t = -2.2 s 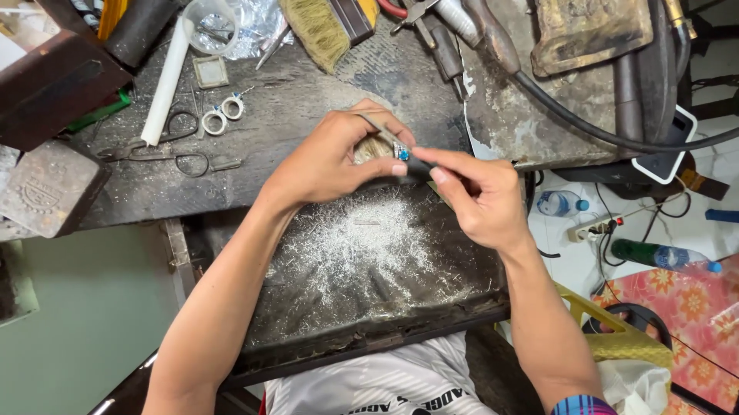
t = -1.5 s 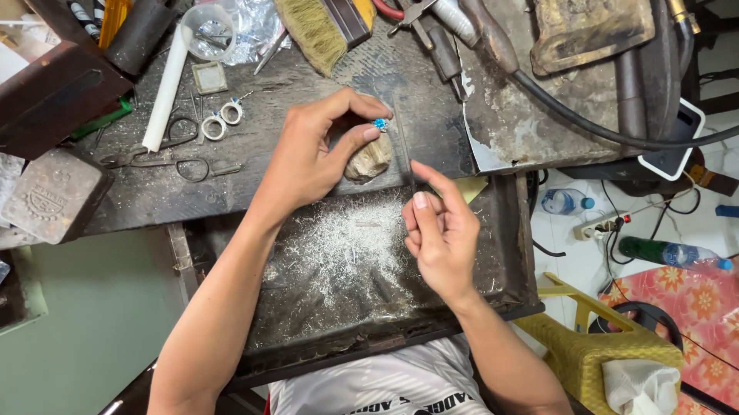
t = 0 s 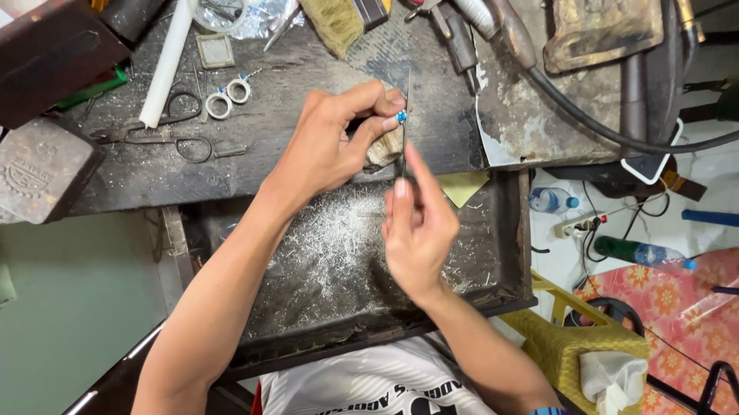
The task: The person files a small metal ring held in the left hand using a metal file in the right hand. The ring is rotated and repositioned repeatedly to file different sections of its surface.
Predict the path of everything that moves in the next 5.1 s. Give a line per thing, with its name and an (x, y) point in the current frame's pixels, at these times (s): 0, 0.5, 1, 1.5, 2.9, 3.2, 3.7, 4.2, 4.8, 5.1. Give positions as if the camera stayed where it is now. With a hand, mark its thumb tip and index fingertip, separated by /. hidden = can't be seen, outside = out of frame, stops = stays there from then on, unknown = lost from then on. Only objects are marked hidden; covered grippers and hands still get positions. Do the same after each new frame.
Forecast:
silver ring with blue stone: (401, 118) (404, 115) (414, 123) stops
thin metal file: (405, 129) (411, 111) (423, 128) (419, 131) (425, 118) (428, 114) (415, 136) (418, 129) (420, 112) (423, 112)
left hand: (392, 121)/(386, 128) (396, 119)/(384, 124) (404, 122)/(404, 121) (402, 127)/(393, 122) (398, 129)/(386, 132) (396, 129)/(385, 130) (399, 130)/(386, 131) (401, 130)/(386, 133) (402, 132)/(397, 133) (403, 131)/(398, 129)
right hand: (400, 187)/(411, 151) (413, 151)/(419, 115) (421, 184)/(426, 152) (414, 188)/(419, 155) (395, 168)/(401, 150) (397, 159)/(406, 143) (396, 193)/(398, 169) (409, 185)/(399, 176) (419, 172)/(406, 159) (411, 171)/(401, 153)

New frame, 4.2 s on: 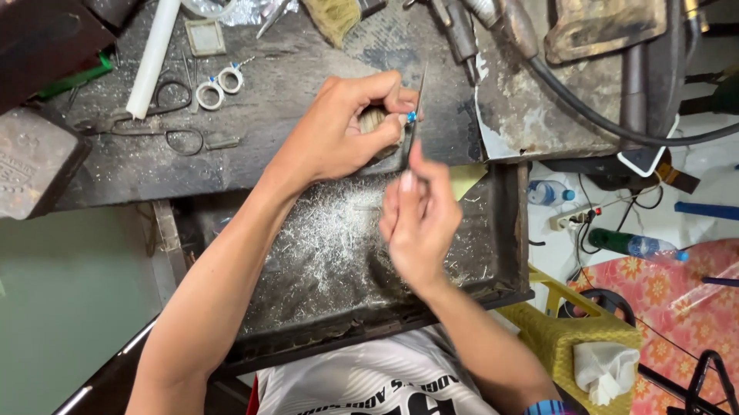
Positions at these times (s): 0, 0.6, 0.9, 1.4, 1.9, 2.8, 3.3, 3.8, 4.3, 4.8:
thin metal file: (413, 121) (416, 103) (419, 104) (419, 101) (408, 133) (408, 130) (413, 121) (423, 101) (418, 100) (413, 118)
left hand: (397, 122)/(381, 125) (398, 125)/(392, 126) stops
right hand: (405, 179)/(394, 169) (415, 166)/(402, 152) (407, 164)/(397, 146) (406, 161)/(401, 137) (394, 190)/(385, 171) (393, 187)/(387, 167) (386, 175)/(388, 153) (401, 160)/(400, 139) (409, 162)/(399, 147) (411, 173)/(398, 164)

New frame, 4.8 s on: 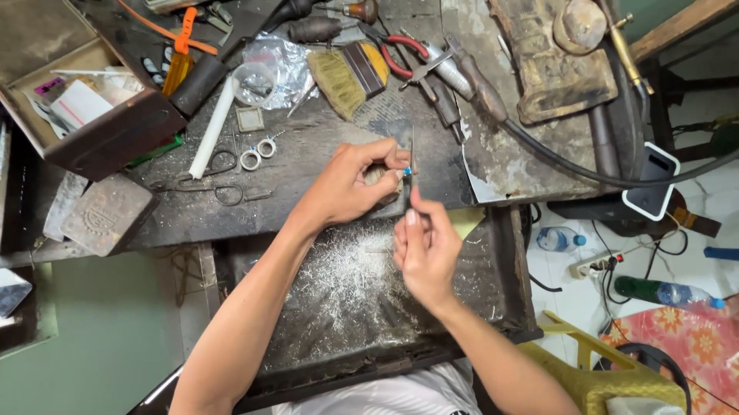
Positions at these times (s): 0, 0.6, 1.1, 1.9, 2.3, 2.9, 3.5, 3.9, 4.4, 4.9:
silver ring with blue stone: (406, 172) (406, 169) (396, 163) (391, 163) (382, 163) (392, 162) (384, 163) stops
thin metal file: (410, 173) (411, 153) (438, 150) (431, 176) (396, 178) (398, 174) (387, 177) (389, 164) (386, 168) (380, 179)
left hand: (396, 175)/(394, 177) (403, 191)/(402, 144) (401, 175)/(399, 140) (396, 172)/(387, 137) (390, 168)/(383, 147) (399, 175)/(385, 161) (382, 169)/(378, 165) stops
right hand: (410, 218)/(399, 210) (439, 189)/(417, 168) (448, 193)/(445, 176) (436, 212)/(430, 192) (416, 217)/(404, 203) (413, 217)/(405, 202) (385, 232)/(388, 190) (372, 223)/(389, 178) (362, 226)/(383, 180) (360, 226)/(385, 181)

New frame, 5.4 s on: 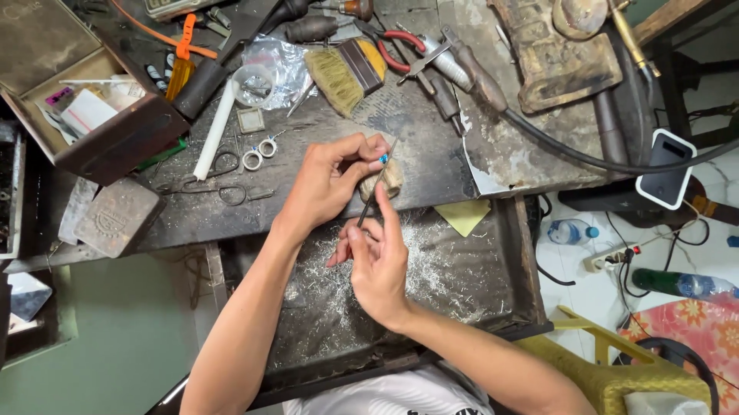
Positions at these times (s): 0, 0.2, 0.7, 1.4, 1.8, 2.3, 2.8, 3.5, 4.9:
silver ring with blue stone: (382, 159) (383, 160) (382, 157) (405, 172) (394, 171) (395, 172) (396, 177) (393, 166) (402, 175)
thin metal file: (378, 182) (369, 195) (419, 169) (439, 172) (407, 176) (411, 177) (406, 177) (421, 175) (403, 171)
left hand: (383, 163)/(376, 164) (381, 164)/(378, 165) (388, 164)/(393, 150) (422, 180)/(415, 167) (402, 183)/(384, 179) (388, 178)/(389, 158) (402, 191)/(388, 178) (395, 182)/(399, 160) (404, 185)/(414, 162)
right hand: (355, 233)/(379, 185) (361, 225)/(381, 180) (418, 228)/(426, 186) (448, 226)/(443, 198) (435, 222)/(421, 200) (435, 217)/(419, 193) (430, 222)/(418, 197) (444, 211)/(430, 188) (435, 217)/(417, 197)

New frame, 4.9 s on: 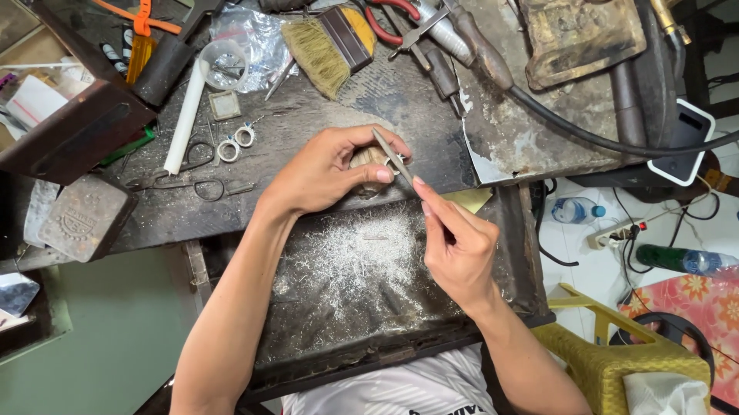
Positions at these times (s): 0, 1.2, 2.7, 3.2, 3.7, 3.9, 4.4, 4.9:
thin metal file: (395, 160) (388, 156) (397, 170) (385, 152) (391, 157) (391, 157) (376, 144) (395, 162)
right hand: (431, 210)/(411, 189) (427, 204)/(405, 184) (432, 212)/(412, 193) (426, 201)/(407, 180) (431, 205)/(411, 182) (434, 204)/(414, 181) (420, 189)/(394, 172) (434, 205)/(409, 187)

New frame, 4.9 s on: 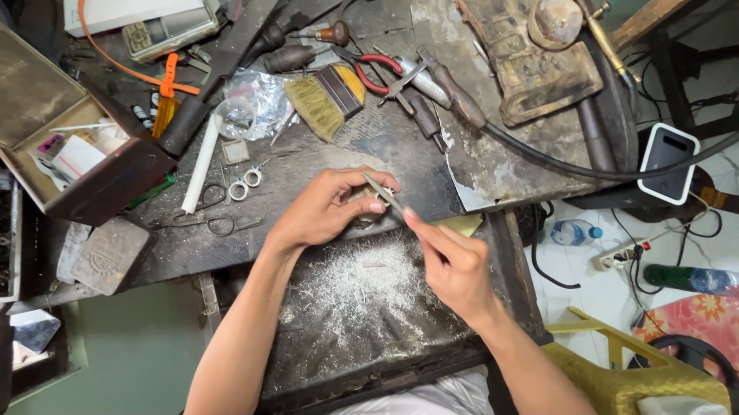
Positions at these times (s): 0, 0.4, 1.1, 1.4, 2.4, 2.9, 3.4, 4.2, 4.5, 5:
thin metal file: (386, 196) (391, 201) (386, 201) (375, 185) (377, 183) (376, 183) (389, 199) (382, 188) (390, 201) (375, 180)
right hand: (423, 234)/(399, 218) (424, 237)/(400, 217) (422, 241)/(399, 222) (413, 226)/(389, 210) (418, 225)/(394, 209) (415, 224)/(391, 206) (425, 238)/(401, 220) (422, 231)/(396, 214) (428, 242)/(405, 223) (412, 222)/(389, 205)

